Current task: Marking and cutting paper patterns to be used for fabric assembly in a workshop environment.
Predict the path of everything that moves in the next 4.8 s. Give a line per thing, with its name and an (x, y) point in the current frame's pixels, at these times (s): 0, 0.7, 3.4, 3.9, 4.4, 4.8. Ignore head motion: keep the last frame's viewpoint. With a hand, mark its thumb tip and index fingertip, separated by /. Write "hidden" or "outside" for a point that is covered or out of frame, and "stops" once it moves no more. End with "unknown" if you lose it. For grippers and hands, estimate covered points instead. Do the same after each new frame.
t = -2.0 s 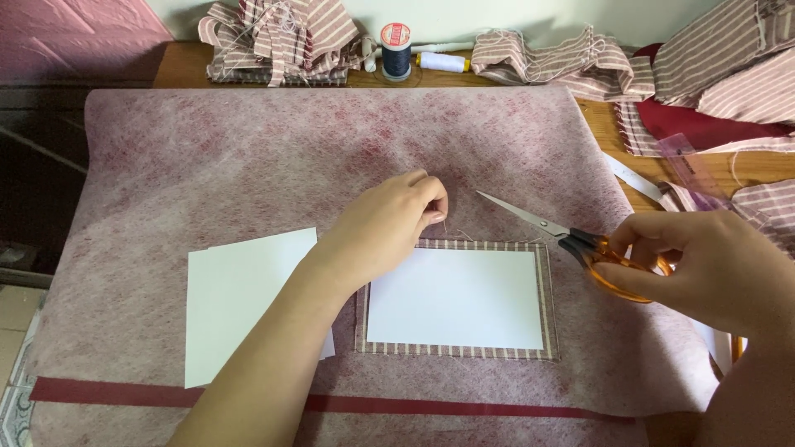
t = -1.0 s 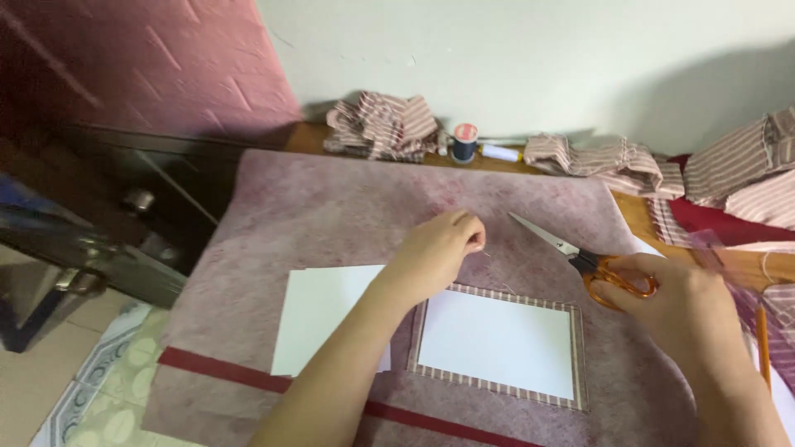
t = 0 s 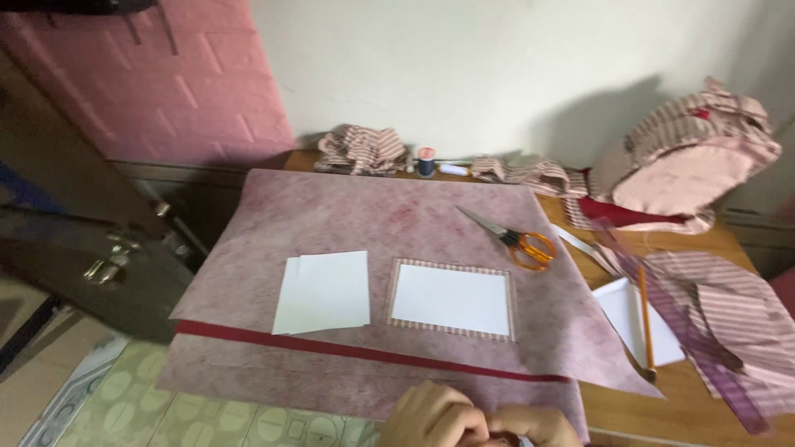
left hand: (503, 436)/(476, 437) outside unknown
right hand: (483, 440)/outside outside unknown

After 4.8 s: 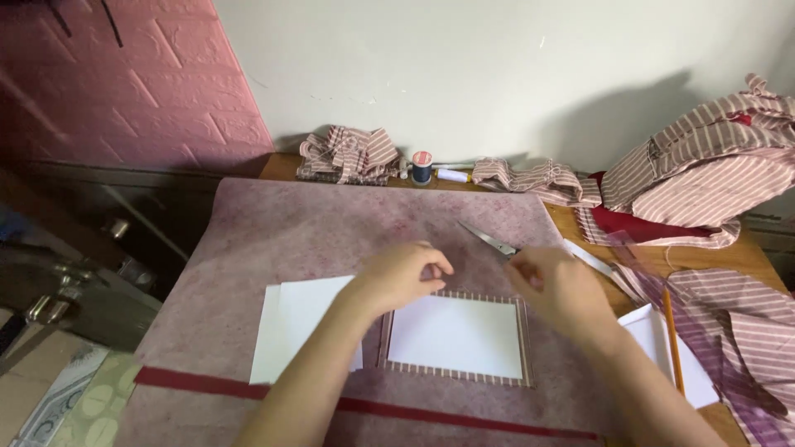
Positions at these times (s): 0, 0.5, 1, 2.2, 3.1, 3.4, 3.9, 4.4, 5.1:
orange-handled scissors: (509, 251) (515, 255) (519, 259) (539, 256) (540, 262) (555, 257) (571, 314) (550, 313) (551, 312)
left hand: (440, 287)/(444, 276) (466, 292)/(463, 290) (455, 296)/(453, 287) (460, 295)/(461, 291) (464, 278)/(472, 282) (464, 291)/(474, 283) stops
right hand: (504, 279)/(507, 267) (525, 273)/(524, 270) (532, 282)/(555, 273) (548, 289)/(555, 278) (551, 290)/(551, 273) (568, 289)/(575, 282) (599, 336)/(592, 328) (577, 331)/(566, 327) (577, 329)/(571, 328)

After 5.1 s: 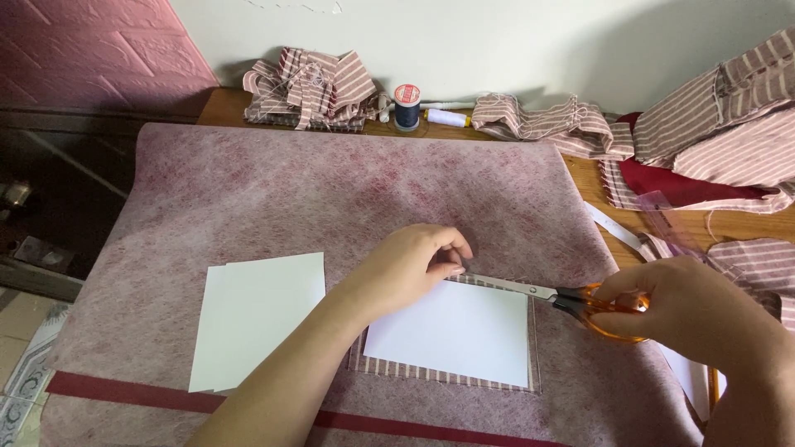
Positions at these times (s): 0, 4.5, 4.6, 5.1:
orange-handled scissors: (565, 298) (557, 227) stops

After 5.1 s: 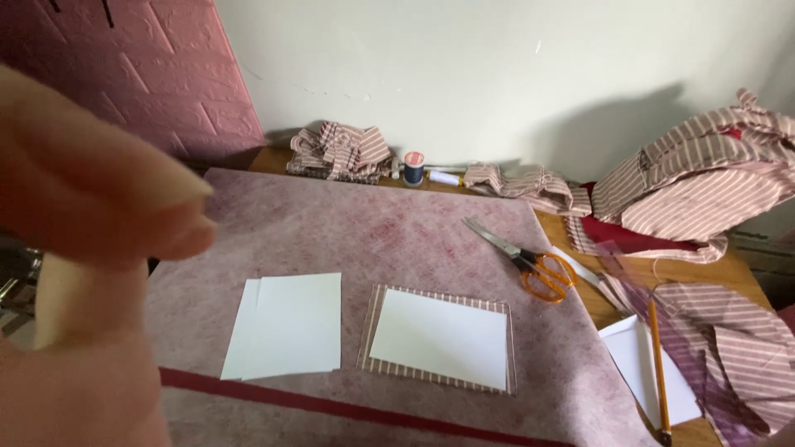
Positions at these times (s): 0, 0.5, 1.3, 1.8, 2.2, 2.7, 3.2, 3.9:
stack of square white paper sheets: (287, 325) (287, 325) (287, 325) (287, 325) (287, 325) (287, 325) (294, 323) (290, 289)

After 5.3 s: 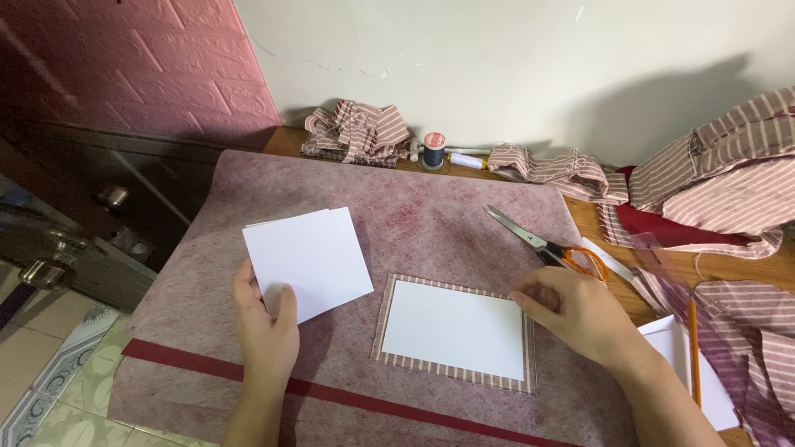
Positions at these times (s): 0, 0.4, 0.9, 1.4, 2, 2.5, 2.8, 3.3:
left hand: (286, 289)/(249, 260) (287, 289)/(246, 260) (294, 291)/(250, 254) (297, 289)/(275, 252) (279, 283)/(262, 254) (279, 285)/(271, 258) (291, 289)/(295, 266) (452, 262)/(456, 263)
right hand: (517, 301)/(516, 298) (518, 300)/(517, 298) (518, 301)/(517, 298) (518, 301)/(515, 297) (518, 306)/(516, 293) (515, 304)/(516, 289) (519, 297)/(519, 282) (533, 292)/(529, 281)

